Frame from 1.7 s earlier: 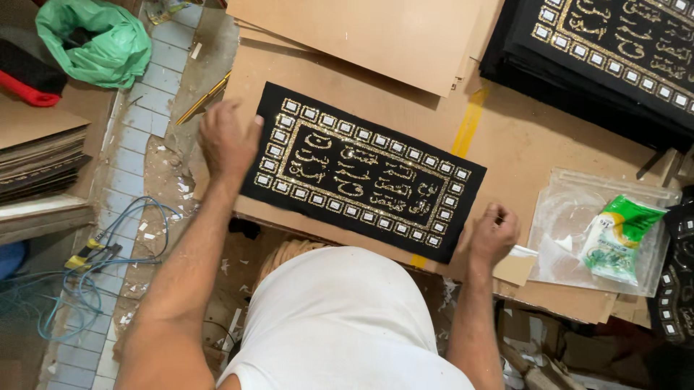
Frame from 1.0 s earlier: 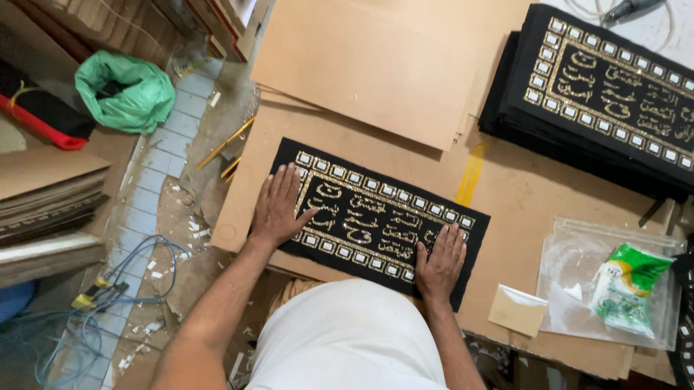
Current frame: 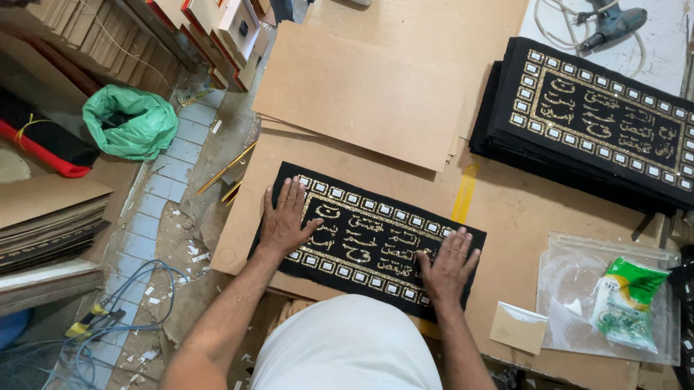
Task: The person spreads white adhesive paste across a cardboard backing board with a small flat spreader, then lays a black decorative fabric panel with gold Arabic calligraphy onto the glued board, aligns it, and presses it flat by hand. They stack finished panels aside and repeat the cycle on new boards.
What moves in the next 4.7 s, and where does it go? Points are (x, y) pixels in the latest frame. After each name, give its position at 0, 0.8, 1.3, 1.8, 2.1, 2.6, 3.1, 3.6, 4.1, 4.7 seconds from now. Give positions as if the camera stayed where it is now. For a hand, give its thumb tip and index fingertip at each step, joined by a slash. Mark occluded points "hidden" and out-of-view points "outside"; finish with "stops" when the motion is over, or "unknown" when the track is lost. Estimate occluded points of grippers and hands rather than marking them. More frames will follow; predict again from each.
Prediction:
black panel with horizontal gold calligraphy: (367, 241) (363, 246) (352, 262) (351, 220) (569, 240) outside outside outside stops
small flat glue spreader: (518, 327) (518, 327) (518, 327) (518, 327) (518, 327) (518, 327) (518, 327) (514, 322) (527, 330) (607, 332)
rectangular cardboard backing board: (358, 95) (358, 95) (358, 95) (358, 95) (358, 95) (358, 95) (358, 95) (361, 91) (381, 117) (390, 255)
left hand: (320, 220)/(301, 183) (303, 256)/(279, 221) (216, 283)/(219, 277) (220, 268)/(222, 238) (318, 287)/(322, 250) (246, 302)/(270, 290) (264, 288)/(279, 279) (357, 171)/(353, 144) (343, 136)/(351, 133) (369, 298)/(380, 286)
right hand: (417, 251)/(452, 228) (409, 278)/(442, 250) (387, 268)/(413, 234) (441, 322)/(438, 315) (524, 272)/(518, 257) (592, 131)/(581, 130) (594, 137)/(579, 140) (498, 316)/(542, 322) (492, 329)/(539, 349) (586, 341)/(593, 335)

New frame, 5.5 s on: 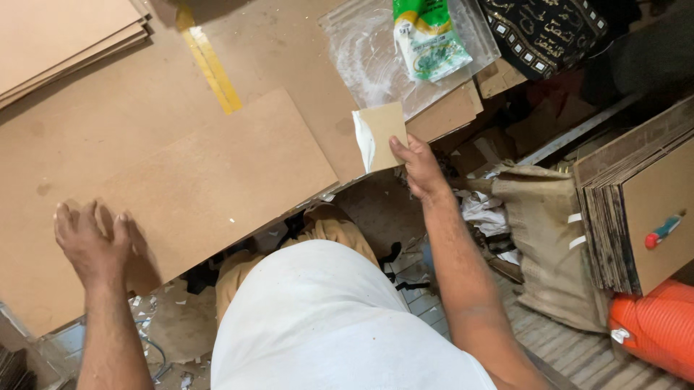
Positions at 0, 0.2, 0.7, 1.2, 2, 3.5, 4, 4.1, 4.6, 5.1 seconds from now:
small flat glue spreader: (381, 136) (332, 190) (176, 258) (171, 254) (258, 269) (152, 327) (339, 245) (352, 230) (328, 161) (299, 229)
rectangular cardboard backing board: (211, 190) (213, 188) (199, 194) (194, 203) (137, 230) (180, 205) (234, 228) (248, 217) (243, 188) (242, 192)
left hand: (123, 216)/(96, 207) (127, 212)/(102, 187) (151, 227)/(137, 198) (155, 225)/(140, 192) (178, 262)/(174, 269) (169, 236)/(159, 202) (211, 257)/(209, 240) (177, 241)/(159, 225) (149, 263)/(124, 234) (155, 263)/(117, 201)
right hand: (393, 138)/(382, 135) (356, 185)/(346, 180) (236, 239)/(217, 232) (225, 243)/(220, 236) (294, 256)/(291, 246) (197, 305)/(198, 300) (355, 245)/(352, 234) (366, 230)/(362, 220) (345, 162)/(353, 156) (327, 226)/(320, 215)

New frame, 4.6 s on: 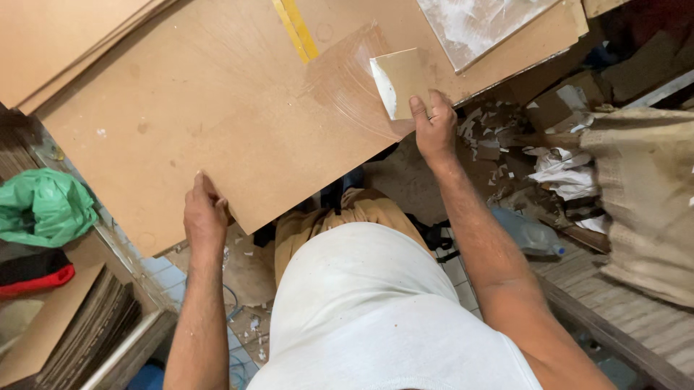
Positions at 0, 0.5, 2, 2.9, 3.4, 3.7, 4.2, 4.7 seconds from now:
small flat glue spreader: (399, 83) (374, 158) (277, 155) (293, 210) (364, 190) (323, 197) (308, 200) (259, 234)
rectangular cardboard backing board: (307, 125) (313, 125) (304, 131) (308, 128) (270, 103) (279, 108) (290, 117) (284, 105)
left hand: (223, 203)/(201, 174) (228, 203)/(194, 143) (225, 181)/(207, 142) (227, 178)/(201, 137) (260, 217)/(253, 207) (261, 190)/(247, 155) (261, 193)/(249, 151) (250, 183)/(248, 153)
right hand: (413, 97)/(421, 91) (390, 170)/(383, 157) (283, 164)/(291, 174) (298, 221)/(296, 214) (365, 206)/(365, 196) (337, 219)/(325, 203) (317, 225)/(314, 214) (278, 245)/(269, 235)

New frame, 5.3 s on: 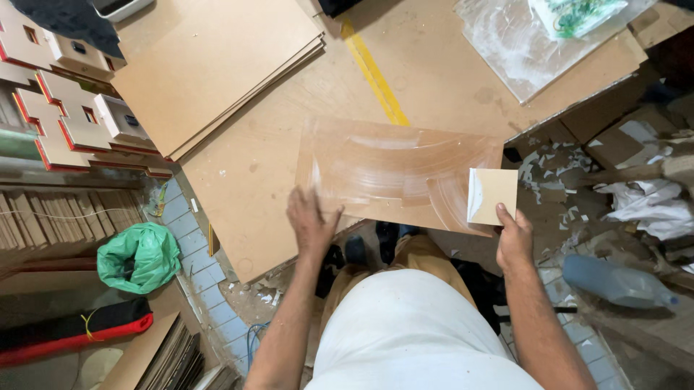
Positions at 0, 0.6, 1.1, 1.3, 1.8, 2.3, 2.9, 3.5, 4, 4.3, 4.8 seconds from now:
small flat glue spreader: (492, 196) (440, 139) (426, 156) (400, 201) (394, 206) (472, 117) (526, 108) (517, 94) stops
rectangular cardboard backing board: (399, 175) (370, 167) (376, 170) (378, 167) (379, 166) (381, 162) (333, 180) (339, 164) (338, 180) (344, 183) (342, 176)
left hand: (341, 208)/(311, 185) (344, 244)/(304, 220) (345, 243)/(303, 216) (346, 243)/(304, 216) (345, 242)/(303, 217) (347, 238)/(300, 213) (309, 210)/(287, 205) (448, 141)/(445, 161) (459, 173)/(462, 187) (468, 169)/(468, 184) (573, 59)/(560, 62)
right hand: (500, 207)/(496, 201) (459, 160)/(456, 154) (442, 164)/(437, 163) (422, 201)/(415, 199) (419, 207)/(407, 204) (483, 122)/(477, 120) (523, 122)/(515, 120) (621, 41)/(622, 42) outside outside outside

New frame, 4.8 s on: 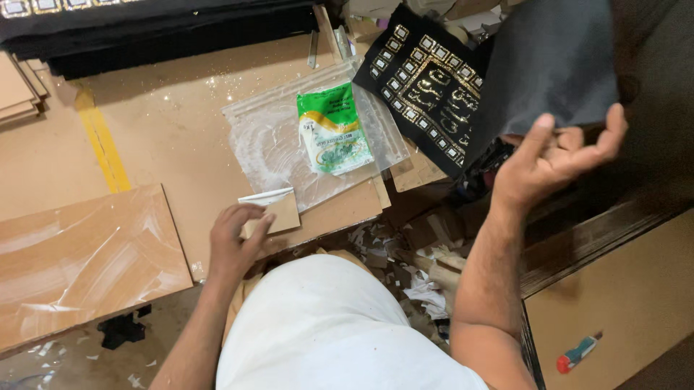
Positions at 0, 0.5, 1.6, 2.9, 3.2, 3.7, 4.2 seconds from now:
black fabric with crosswise gold calligraphy: (548, 70) outside outside outside outside outside outside
left hand: (271, 220)/(263, 218) (308, 354)/(286, 257) outside outside outside outside outside
right hand: (551, 118)/(598, 104) (439, 245)/(444, 242) outside (166, 190)/(172, 186) (169, 190)/(175, 188) stops

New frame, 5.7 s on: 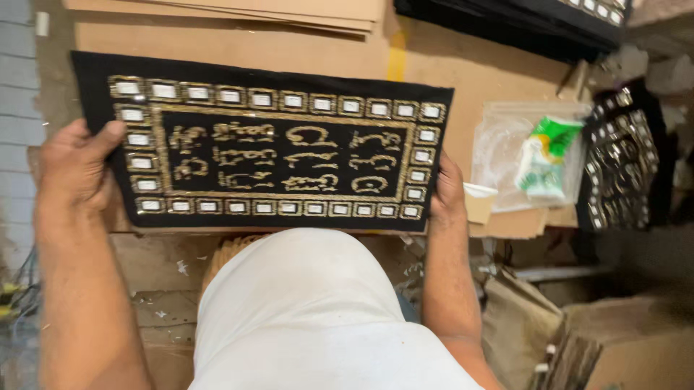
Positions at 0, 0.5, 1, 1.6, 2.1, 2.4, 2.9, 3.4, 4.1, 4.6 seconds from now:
black fabric with crosswise gold calligraphy: (276, 152) (293, 130) (286, 124) (282, 134) (284, 137) (286, 142) (285, 142) (289, 140) (294, 162) (296, 162)
left hand: (122, 127)/(119, 112) (99, 91)/(119, 80) (89, 105)/(106, 92) (182, 123)/(141, 100) (234, 148)/(184, 109) (284, 137)/(267, 98) (238, 135)/(190, 90) (250, 156)/(212, 114) (275, 212)/(242, 180) (274, 211)/(240, 182)
right hand: (436, 147)/(422, 140) (450, 120)/(430, 111) (454, 117)/(437, 110) (406, 149)/(421, 136) (344, 171)/(381, 137) (271, 166)/(295, 111) (358, 138)/(403, 108) (349, 170)/(385, 134) (328, 136)/(342, 108) (286, 117)/(305, 100)

